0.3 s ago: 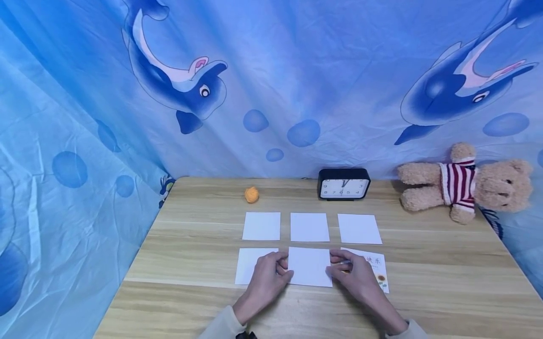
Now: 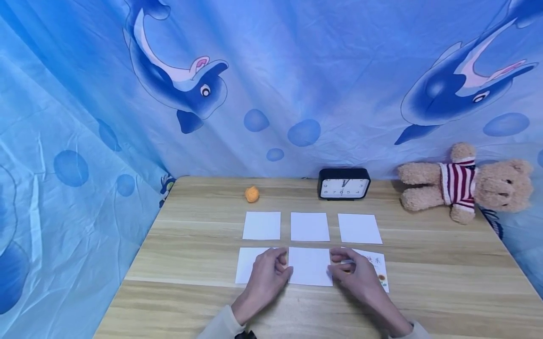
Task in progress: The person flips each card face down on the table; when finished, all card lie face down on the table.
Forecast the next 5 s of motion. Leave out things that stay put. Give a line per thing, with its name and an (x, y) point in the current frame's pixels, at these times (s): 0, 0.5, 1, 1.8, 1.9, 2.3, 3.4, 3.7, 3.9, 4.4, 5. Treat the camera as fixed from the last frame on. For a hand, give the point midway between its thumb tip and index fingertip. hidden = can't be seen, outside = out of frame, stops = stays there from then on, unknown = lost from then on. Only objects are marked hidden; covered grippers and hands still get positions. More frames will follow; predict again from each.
sunflower greeting card with white back: (365, 269) (365, 269) (365, 270) (365, 270) (365, 270) (365, 271) (360, 262) (359, 261) (357, 260) (356, 263) (361, 267)
left hand: (285, 263) (312, 266) (339, 272) (349, 276) (351, 278) (351, 278) (353, 268) (355, 267) (356, 265) (347, 261) (337, 265)
right hand: (327, 262) (346, 259) (372, 262) (382, 267) (383, 266) (387, 265) (374, 252) (366, 259) (359, 262) (360, 260) (376, 267)

